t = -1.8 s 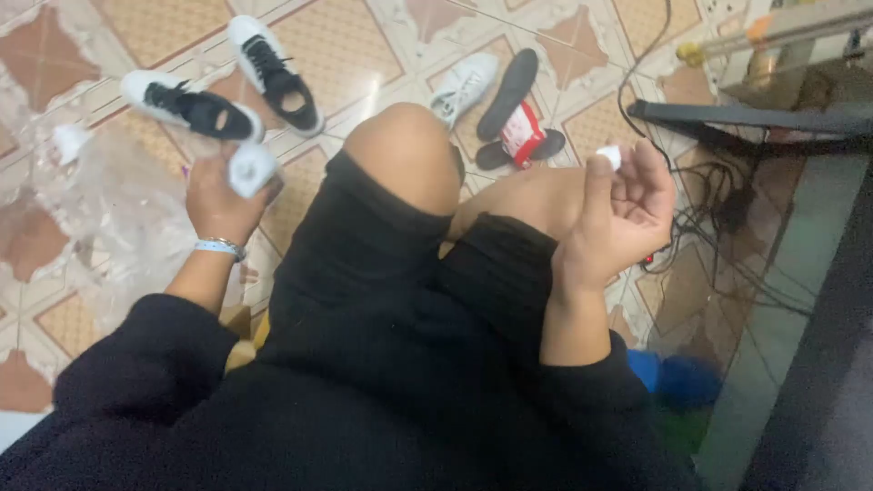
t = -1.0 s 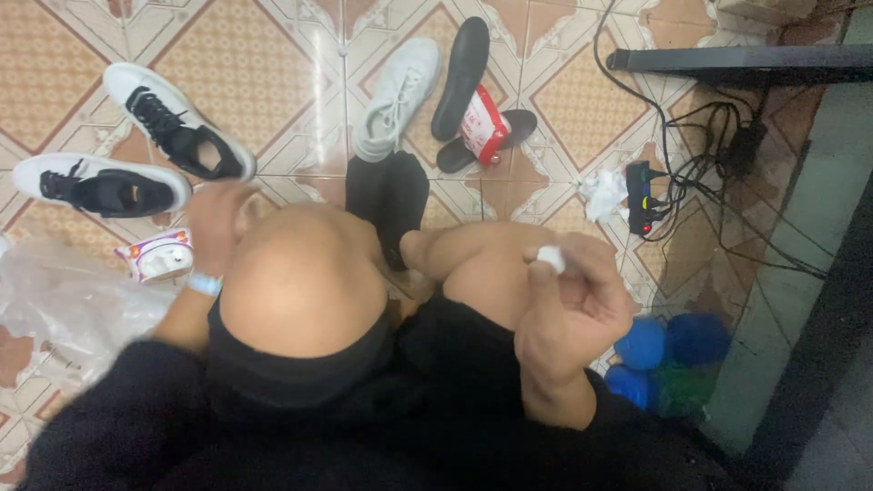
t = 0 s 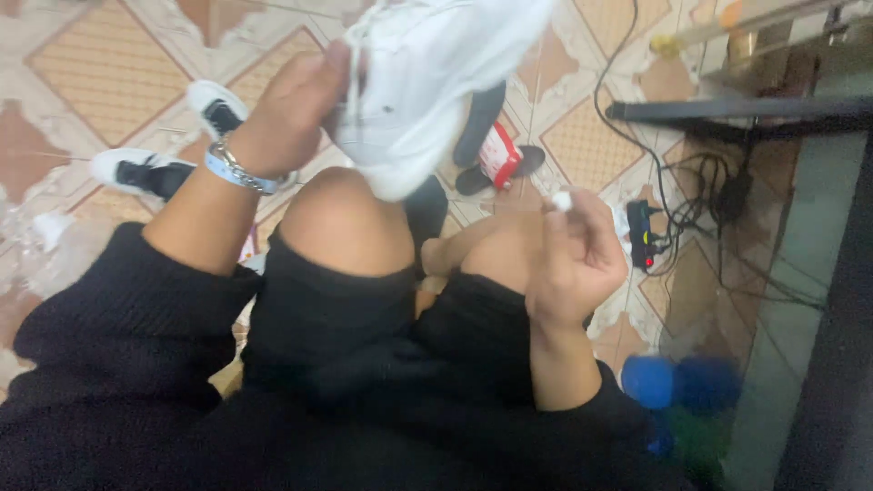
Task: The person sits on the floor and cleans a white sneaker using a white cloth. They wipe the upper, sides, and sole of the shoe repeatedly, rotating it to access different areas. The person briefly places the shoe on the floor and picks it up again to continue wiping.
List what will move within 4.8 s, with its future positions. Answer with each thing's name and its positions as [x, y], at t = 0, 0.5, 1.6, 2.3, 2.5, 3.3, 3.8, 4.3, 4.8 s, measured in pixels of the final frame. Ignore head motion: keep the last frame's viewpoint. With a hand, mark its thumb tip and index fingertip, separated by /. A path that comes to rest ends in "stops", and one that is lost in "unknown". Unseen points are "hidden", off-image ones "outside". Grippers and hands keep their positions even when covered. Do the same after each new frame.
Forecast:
white sneaker: [430, 82] [464, 342] [440, 340] [421, 325] [417, 341] [413, 350] [419, 357] [430, 345] [433, 333]
small white cloth wad: [561, 202] [623, 313] [507, 380] [467, 371] [428, 375] [442, 362] [376, 398] [490, 358] [527, 349]
left hand: [340, 46]/[351, 115] [400, 368]/[403, 361] [381, 362]/[393, 347] [362, 339]/[382, 333] [376, 351]/[351, 362] [382, 347]/[342, 372] [363, 376]/[376, 388] [408, 427]/[387, 379] [347, 317]/[350, 343]
right hand: [554, 211]/[572, 194] [619, 319]/[640, 313] [500, 383]/[518, 372] [460, 371]/[478, 358] [421, 377]/[434, 371] [449, 359]/[451, 354] [378, 396]/[383, 401] [488, 361]/[492, 355] [528, 349]/[532, 341]

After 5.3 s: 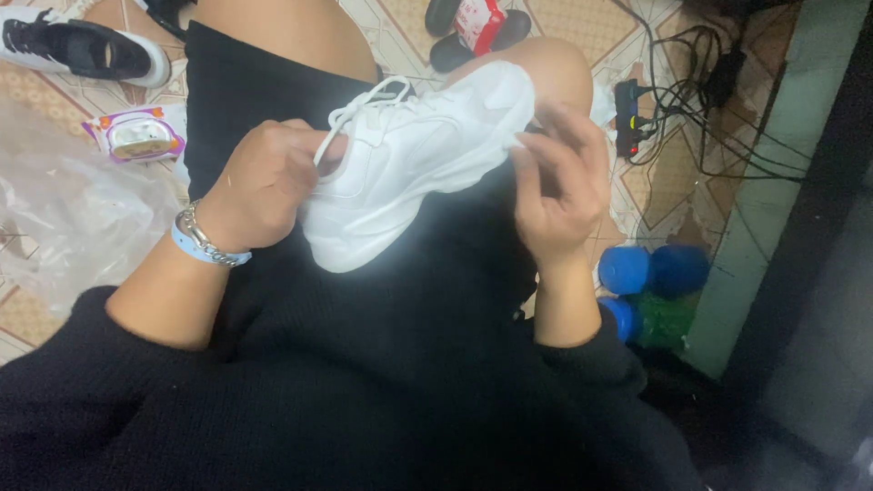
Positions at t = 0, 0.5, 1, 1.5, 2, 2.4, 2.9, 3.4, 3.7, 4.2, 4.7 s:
white sneaker: [413, 153] [412, 152] [406, 150] [414, 152] [411, 153] [403, 144] [403, 145] [399, 149] [396, 151] [388, 162] [402, 153]
small white cloth wad: [517, 142] [480, 159] [480, 152] [514, 133] [516, 132] [437, 173] [427, 181] [416, 219] [422, 212] [411, 246] [421, 218]
left hand: [308, 135]/[321, 191] [338, 187]/[325, 196] [338, 187]/[324, 193] [345, 200]/[332, 198] [339, 168]/[307, 190] [339, 130]/[310, 175] [326, 135]/[336, 184] [331, 136]/[338, 186] [324, 126]/[329, 178] [304, 119]/[318, 176] [357, 297]/[336, 164]
right hand: [517, 142]/[515, 139] [486, 152]/[488, 154] [490, 149]/[486, 154] [521, 133]/[520, 122] [528, 130]/[521, 126] [447, 170]/[446, 173] [432, 176]/[432, 184] [421, 214]/[421, 210] [428, 215]/[426, 211] [428, 241]/[413, 241] [422, 223]/[421, 215]

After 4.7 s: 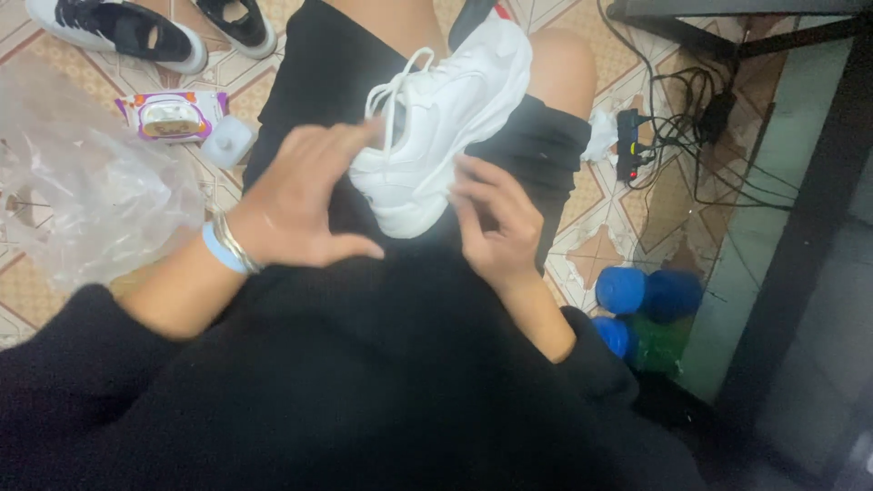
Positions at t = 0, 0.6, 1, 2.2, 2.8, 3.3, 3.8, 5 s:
white sneaker: [443, 120] [479, 119] [499, 110] [509, 118] [536, 132] [544, 127] [548, 114] [559, 113]
small white cloth wad: [452, 187] [480, 216] [494, 211] [546, 178] [623, 206] [633, 199] [620, 215] [634, 185]
left hand: [386, 257]/[382, 125] [474, 201]/[432, 103] [496, 201]/[471, 102] [530, 224]/[517, 120] [631, 225]/[557, 200] [640, 207]/[567, 201] [639, 183]/[577, 174] [620, 112]/[673, 89]
right hand: [451, 193]/[452, 183] [494, 209]/[496, 207] [501, 208]/[504, 206] [548, 179]/[547, 178] [633, 204]/[634, 201] [642, 191]/[645, 195] [643, 204]/[623, 214] [639, 186]/[637, 188]

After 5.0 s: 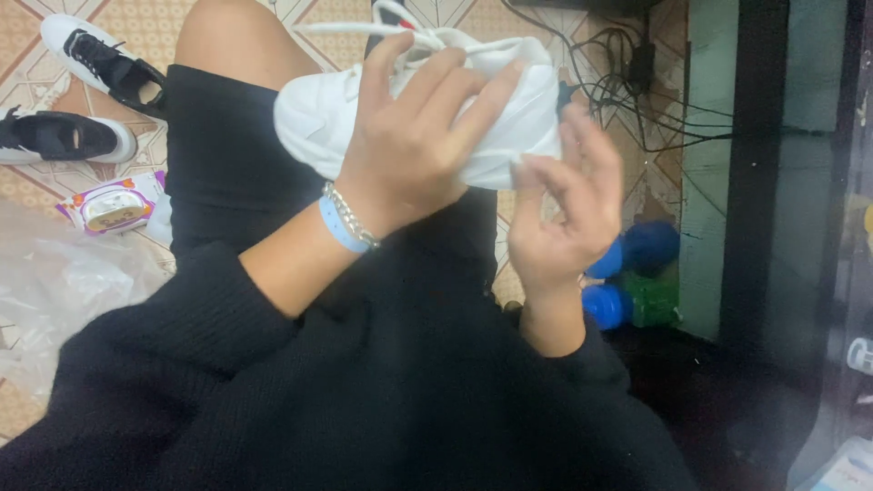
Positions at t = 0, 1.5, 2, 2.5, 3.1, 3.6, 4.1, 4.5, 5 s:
white sneaker: [423, 116] [368, 151] [368, 148] [389, 107] [390, 123] [399, 136] [416, 154] [420, 162] [418, 168]
small white cloth wad: [518, 162] [493, 129] [492, 137] [476, 127] [485, 114] [464, 114] [513, 118] [433, 168] [438, 176]
left hand: [474, 102]/[516, 68] [445, 137]/[466, 139] [442, 129]/[457, 134] [434, 185]/[404, 26] [364, 171]/[291, 79] [356, 181]/[323, 116] [388, 203]/[350, 148] [382, 201]/[367, 162] [347, 215]/[377, 175]
right hand: [522, 163]/[523, 164] [503, 130]/[498, 127] [504, 130]/[501, 131] [480, 131]/[481, 126] [489, 117]/[490, 113] [471, 115]/[469, 114] [517, 122]/[516, 116] [442, 164]/[441, 166] [444, 167]/[444, 181]

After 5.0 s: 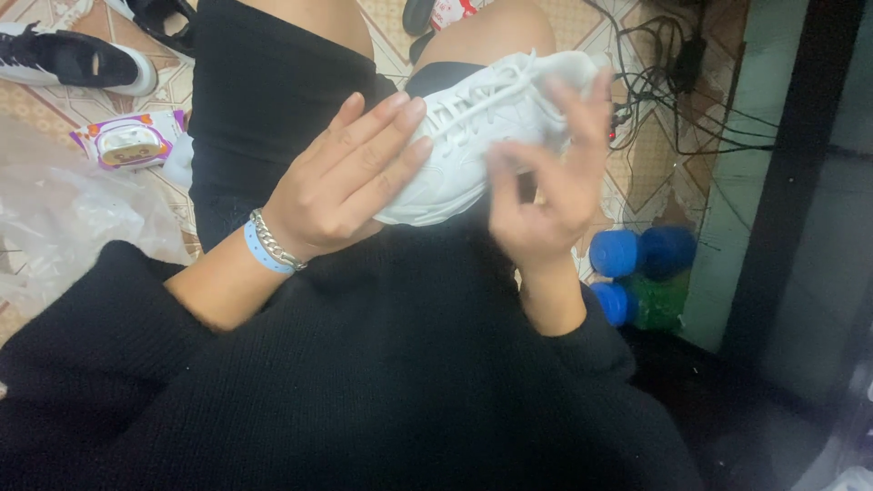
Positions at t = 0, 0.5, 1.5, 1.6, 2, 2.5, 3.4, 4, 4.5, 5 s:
white sneaker: [475, 139] [465, 142] [478, 125] [480, 126] [484, 128] [486, 133] [441, 149] [431, 168] [435, 176] [444, 173]
small white cloth wad: [490, 150] [458, 171] [466, 186] [511, 152] [490, 181] [488, 175] [495, 205] [522, 214] [516, 227] [540, 215]
left hand: [392, 180]/[429, 141] [453, 190]/[348, 136] [451, 216]/[354, 119] [450, 217]/[361, 126] [451, 223]/[354, 129] [452, 233]/[359, 151] [497, 225]/[318, 210] [539, 241]/[456, 188] [544, 238]/[500, 104] [541, 231]/[508, 107]
right hand: [497, 141]/[495, 156] [461, 166]/[465, 177] [470, 181]/[471, 183] [515, 144]/[512, 148] [501, 174]/[497, 181] [494, 172]/[491, 176] [501, 201]/[501, 200] [532, 210]/[528, 207] [523, 220]/[523, 226] [553, 207]/[549, 212]

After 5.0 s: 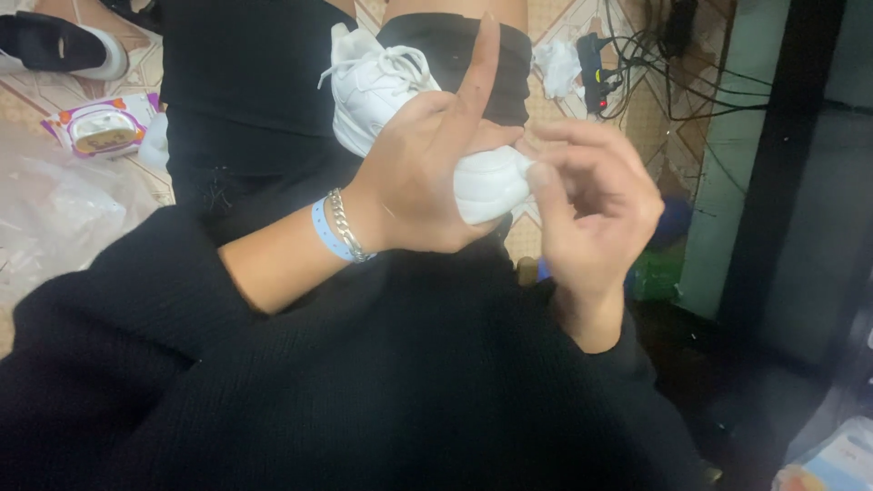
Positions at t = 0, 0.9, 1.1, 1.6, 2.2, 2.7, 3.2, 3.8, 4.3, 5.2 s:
white sneaker: [423, 125] [420, 105] [420, 105] [417, 102] [412, 110] [411, 117] [428, 107] [400, 111] [393, 108] [378, 122]
small white cloth wad: [527, 166] [489, 174] [536, 147] [539, 134] [516, 160] [521, 151] [545, 183] [459, 211] [437, 227] [449, 169]
left hand: [529, 187]/[485, 42] [511, 168]/[529, 102] [522, 161]/[538, 99] [514, 163]/[519, 99] [499, 170]/[500, 102] [499, 184]/[503, 123] [494, 209]/[474, 161] [469, 214]/[452, 180] [461, 221]/[437, 181] [425, 232]/[404, 203]
right hand: [539, 157]/[535, 162] [504, 162]/[502, 171] [546, 138]/[541, 144] [548, 134]/[547, 131] [523, 150]/[516, 155] [530, 145]/[523, 162] [559, 175]/[544, 185] [470, 200]/[471, 202] [444, 220]/[445, 215] [454, 160]/[451, 166]

